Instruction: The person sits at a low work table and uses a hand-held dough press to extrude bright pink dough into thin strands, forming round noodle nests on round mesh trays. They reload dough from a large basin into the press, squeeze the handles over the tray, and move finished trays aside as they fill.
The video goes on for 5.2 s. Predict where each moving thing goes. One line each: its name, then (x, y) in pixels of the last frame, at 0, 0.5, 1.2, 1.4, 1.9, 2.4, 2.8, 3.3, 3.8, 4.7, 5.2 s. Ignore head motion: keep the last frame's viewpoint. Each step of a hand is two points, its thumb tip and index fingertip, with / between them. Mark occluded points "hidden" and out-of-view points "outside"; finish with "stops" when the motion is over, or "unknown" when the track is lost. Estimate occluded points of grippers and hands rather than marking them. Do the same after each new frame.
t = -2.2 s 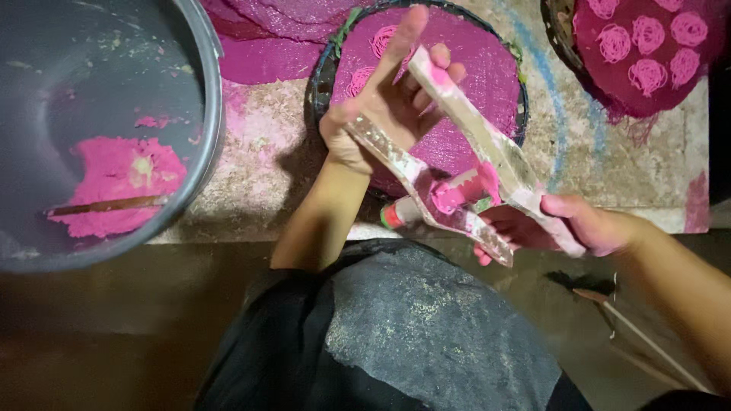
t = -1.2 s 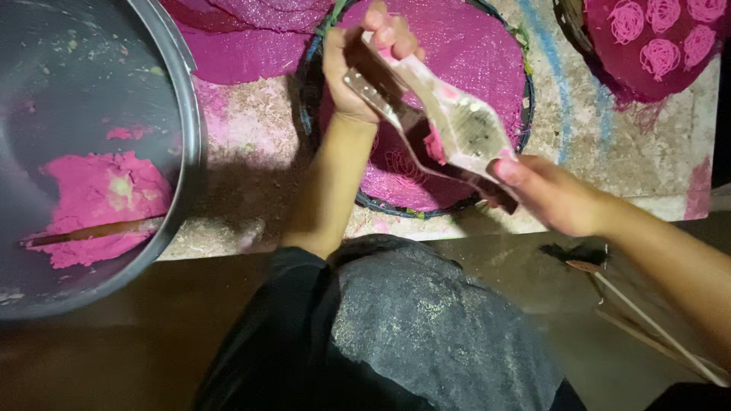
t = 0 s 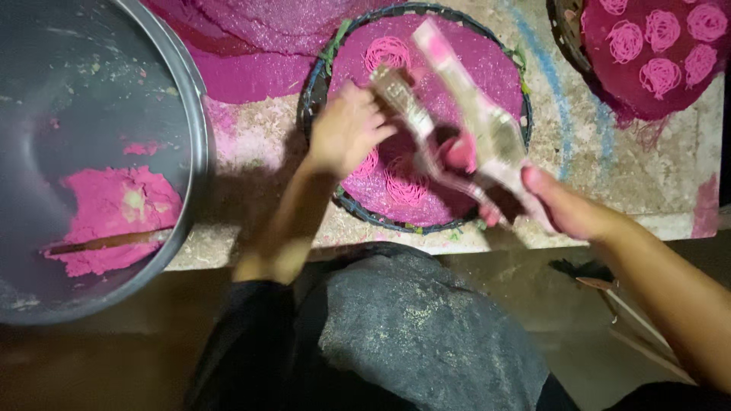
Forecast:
hand-held dough press: (474, 146) (440, 103) (462, 94) (454, 85) (476, 80) (463, 55) (468, 46) (468, 36) (483, 24) (513, 61) (522, 53)
left hand: (349, 78)/(386, 72) outside/(365, 10) outside/(379, 6) outside (392, 82)/(392, 63) outside outside outside (409, 17)/(411, 21) outside outside
right hand: (532, 169)/(485, 196) (495, 125)/(481, 155) (505, 113)/(503, 151) (505, 106)/(498, 139) (523, 107)/(500, 136) (511, 77)/(503, 121) (513, 61)/(506, 101) (517, 52)/(508, 81) (523, 52)/(512, 84) (552, 81)/(543, 115) (560, 76)/(559, 107)

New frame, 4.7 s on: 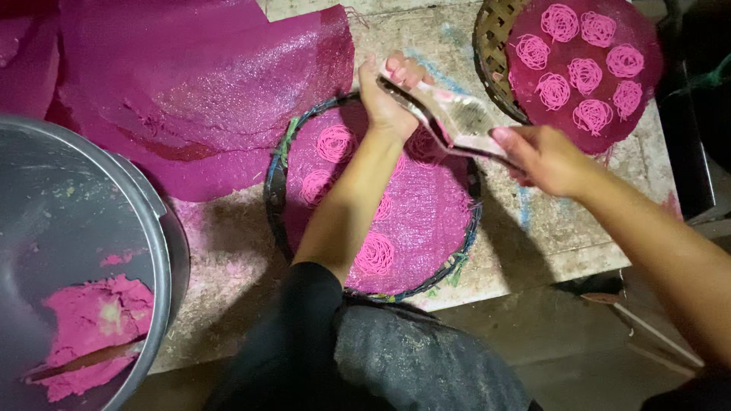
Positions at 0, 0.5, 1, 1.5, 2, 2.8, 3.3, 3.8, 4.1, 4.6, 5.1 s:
hand-held dough press: (457, 118) (463, 110) (467, 91) (360, 152) (124, 384) outside outside outside (11, 278) outside outside
long narrow dough spatula: (88, 360) (88, 360) (88, 360) (88, 360) (113, 317) (136, 279) (167, 268) (135, 253) (24, 252) outside outside
left hand: (365, 49)/(387, 71) (375, 38)/(399, 56) (412, 64)/(435, 89) (368, 176)/(382, 146) outside/(45, 321) (12, 291)/(0, 285) outside outside (64, 298)/outside (5, 293)/outside outside
right hand: (494, 132)/(495, 159) (501, 125)/(508, 149) (501, 114)/(500, 136) (441, 207)/(440, 144) (213, 361)/(247, 312) (190, 260)/(186, 251) (196, 265)/(188, 263) (172, 246)/(173, 238) (69, 243)/(85, 231) outside outside

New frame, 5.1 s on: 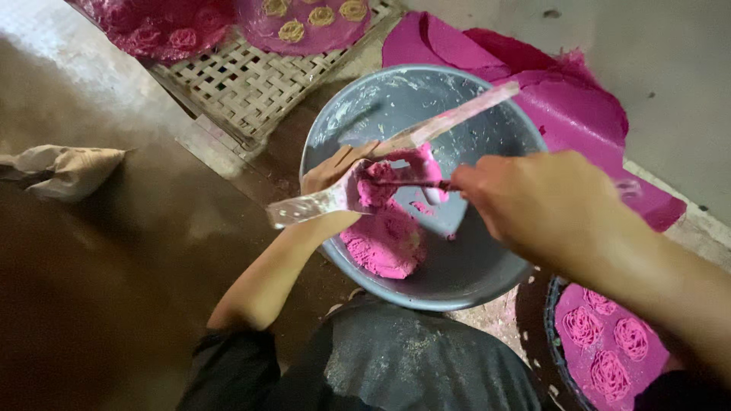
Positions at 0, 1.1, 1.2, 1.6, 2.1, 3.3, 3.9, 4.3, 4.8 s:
hand-held dough press: (379, 174) (363, 137) (360, 146) (392, 183) (392, 182) (350, 134) (348, 141) (424, 201) (406, 238)
long narrow dough spatula: (434, 184) (395, 186) (422, 185) (429, 203) (440, 205) (403, 142) (393, 158) hidden hidden
left hand: (382, 192)/(377, 146) (367, 158)/(349, 110) (368, 168)/(346, 112) (391, 199)/(396, 169) (392, 199)/(398, 166) (364, 176)/(366, 166) (366, 176)/(365, 138) (388, 240)/(405, 224) (414, 249)/(422, 230)
right hand: (481, 199)/(468, 187) (417, 204)/(407, 180) (439, 202)/(427, 186) (432, 210)/(428, 200) (433, 214)/(430, 203) (421, 174)/(420, 154) (412, 190)/(408, 183) (526, 170)/(496, 116) (432, 260)/(428, 235)

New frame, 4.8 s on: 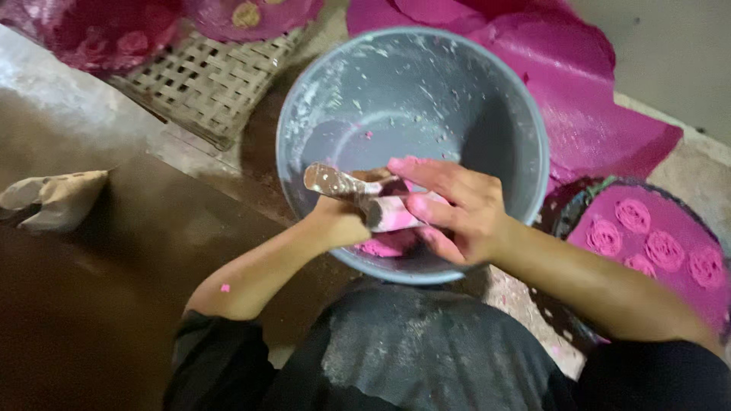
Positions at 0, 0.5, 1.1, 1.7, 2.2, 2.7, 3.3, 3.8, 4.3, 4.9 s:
hand-held dough press: (394, 200) (375, 198) outside outside outside (685, 320) (691, 329) (686, 313) (688, 331) (632, 318)
round dark-rimmed basket tray: (642, 260) (642, 260) (642, 260) (602, 271) (625, 283) stops
left hand: (406, 211)/(411, 190) (351, 197)/(370, 157) (489, 239)/(509, 202) (511, 225)/(506, 194) (712, 279)/outside (650, 213)/(673, 222) (642, 213)/(662, 229) (627, 227)/(639, 257) (629, 271)/(640, 251) (568, 222)/(591, 235)
right hand: (424, 217)/(412, 189) (416, 276)/(397, 215) outside/(692, 349) outside/(725, 367) outside/(676, 407) outside/(673, 368) outside/(686, 395) outside/(688, 371) outside/(680, 383) (689, 358)/(649, 381)

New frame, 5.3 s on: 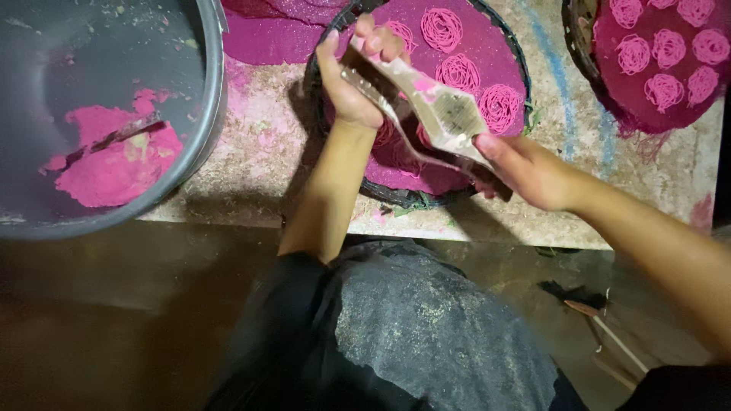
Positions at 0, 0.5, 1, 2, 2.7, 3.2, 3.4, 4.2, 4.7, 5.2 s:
hand-held dough press: (436, 121) (444, 113) (487, 107) (582, 177) (616, 246) (621, 216) (620, 205) (445, 146) (387, 111) (392, 109)
round pink mesh sheet: (297, 6) (297, 6) (297, 6) (297, 6) outside outside (435, 44) (423, 82) stops
left hand: (335, 34)/(363, 40) (356, 37)/(392, 43) (365, 176)/(377, 146) (302, 41)/(298, 16) outside outside (333, 11)/outside (334, 38)/(410, 28) (262, 41)/(299, 61) (265, 36)/(305, 56)
right hand: (489, 136)/(482, 179) (490, 132)/(483, 161) (540, 144)/(492, 149) (569, 209)/(554, 206) (598, 275)/(586, 255) (604, 251)/(588, 230) (607, 241)/(588, 224) (498, 168)/(465, 196) (429, 128)/(427, 137) (433, 123)/(439, 148)

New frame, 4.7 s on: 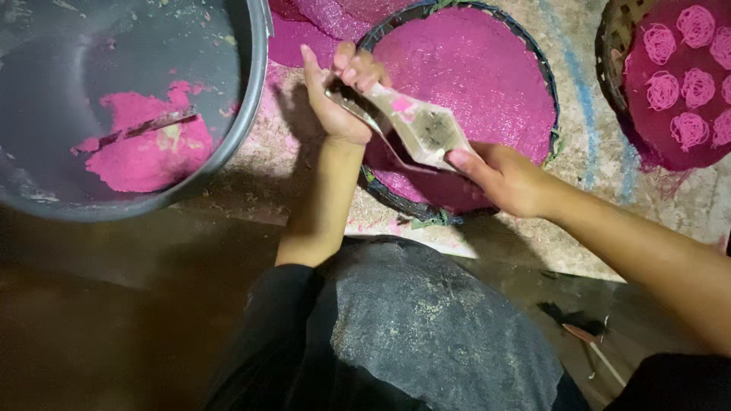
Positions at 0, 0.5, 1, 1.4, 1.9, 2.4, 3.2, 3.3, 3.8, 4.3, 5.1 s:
hand-held dough press: (417, 130) (421, 129) (441, 105) (460, 83) (412, 62) (408, 50) (418, 29) (424, 19) (284, 103) (104, 204) (102, 88)
long narrow dough spatula: (139, 130) (139, 130) (139, 130) (139, 130) (139, 130) (139, 130) (139, 130) (139, 130) (139, 130) (139, 130) (143, 90)
left hand: (302, 50)/(337, 73) (306, 45)/(342, 69) (363, 44)/(408, 68) (368, 100)/(374, 81) outside/(329, 4) outside/(328, 2) (353, 14)/(389, 37) (365, 43)/(369, 19) (296, 115)/(319, 63) outside/(51, 279) (122, 139)/(130, 129)
right hand: (458, 152)/(451, 157) (461, 146)/(462, 169) (477, 127)/(474, 141) (495, 115)/(485, 126) (453, 79)/(454, 95) (446, 69)/(453, 87) (456, 54)/(462, 79) (458, 45)/(462, 70) (364, 149)/(373, 58) (206, 220)/(237, 183) (215, 77)/(193, 42)

